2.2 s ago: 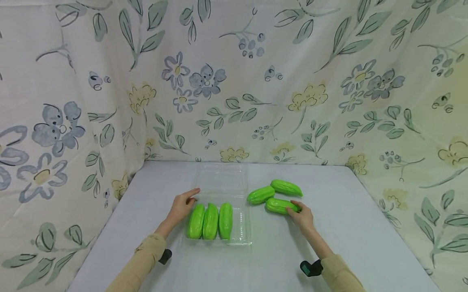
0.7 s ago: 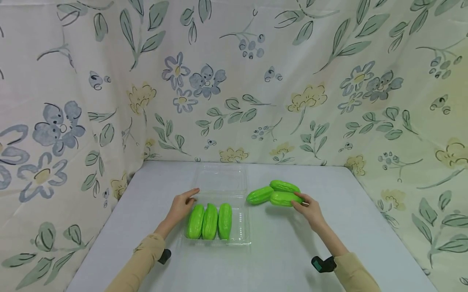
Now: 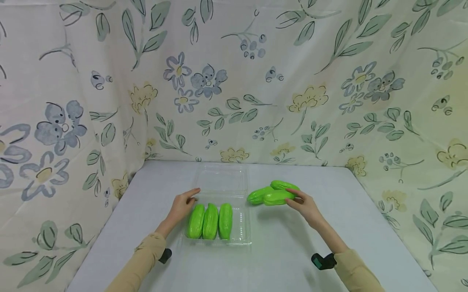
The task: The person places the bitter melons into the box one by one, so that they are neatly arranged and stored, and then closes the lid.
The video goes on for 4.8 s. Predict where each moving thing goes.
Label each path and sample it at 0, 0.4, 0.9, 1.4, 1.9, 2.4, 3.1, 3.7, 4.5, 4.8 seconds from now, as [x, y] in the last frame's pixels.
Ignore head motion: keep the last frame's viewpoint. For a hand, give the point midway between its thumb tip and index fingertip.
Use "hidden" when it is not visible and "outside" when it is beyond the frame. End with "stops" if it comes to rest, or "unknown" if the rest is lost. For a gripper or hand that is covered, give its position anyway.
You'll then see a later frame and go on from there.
green bitter melon: [279, 198] [275, 198] [265, 199] [258, 200] [251, 204] [245, 207] [240, 219] stops
right hand: [286, 196] [282, 196] [273, 195] [266, 196] [258, 197] [251, 199] [243, 210] [240, 216] stops

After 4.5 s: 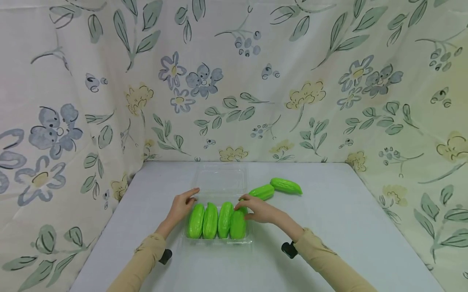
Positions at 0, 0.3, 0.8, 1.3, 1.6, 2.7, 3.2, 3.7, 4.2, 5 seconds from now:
right hand: [239, 216] [240, 215] [239, 214] [240, 214] [238, 213] [247, 203] [253, 201] [269, 194] [273, 189] [268, 187]

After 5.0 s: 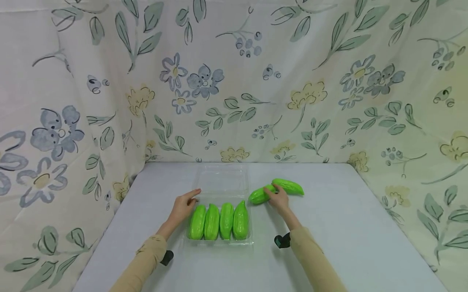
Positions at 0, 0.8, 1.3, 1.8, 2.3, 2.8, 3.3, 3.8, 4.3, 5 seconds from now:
green bitter melon: [263, 195] [264, 195] [264, 195] [266, 198] [268, 199] [267, 201] [265, 202] [263, 205] [254, 207] [242, 209]
right hand: [270, 188] [269, 189] [269, 189] [273, 192] [275, 192] [273, 194] [271, 194] [268, 197] [259, 198] [246, 200]

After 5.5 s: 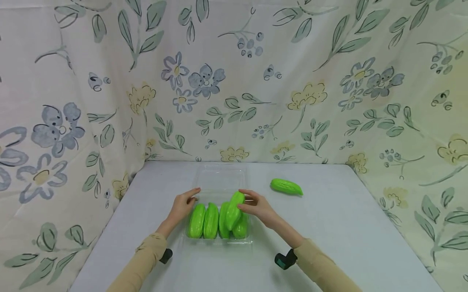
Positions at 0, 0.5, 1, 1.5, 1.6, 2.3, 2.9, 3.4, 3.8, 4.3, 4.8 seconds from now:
green bitter melon: [234, 211] [224, 214] [218, 213] [211, 214] [209, 214] [204, 216] stops
right hand: [238, 200] [229, 202] [223, 201] [214, 202] [212, 202] [205, 204] [205, 205] [205, 205] [206, 204] [208, 204] [216, 201]

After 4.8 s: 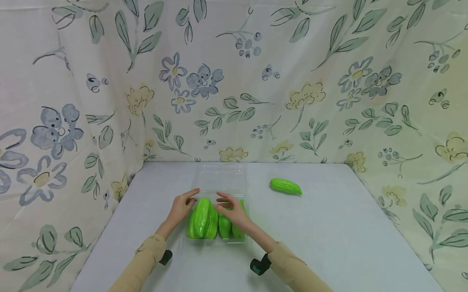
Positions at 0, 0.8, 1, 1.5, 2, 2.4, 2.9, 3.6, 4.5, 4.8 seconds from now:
right hand: [216, 201] [229, 204] [233, 204] [247, 202] [264, 200] [279, 194] [292, 186] [297, 182] [289, 186] [290, 187]

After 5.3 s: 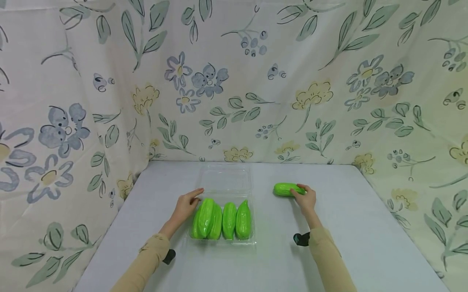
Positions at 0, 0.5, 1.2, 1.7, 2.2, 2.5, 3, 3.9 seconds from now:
green bitter melon: [289, 190] [292, 184] [288, 177] [279, 179] [270, 181] [266, 182] [256, 191] [241, 209]
right hand: [296, 189] [300, 185] [297, 178] [288, 179] [279, 179] [274, 180] [264, 186] [246, 203]

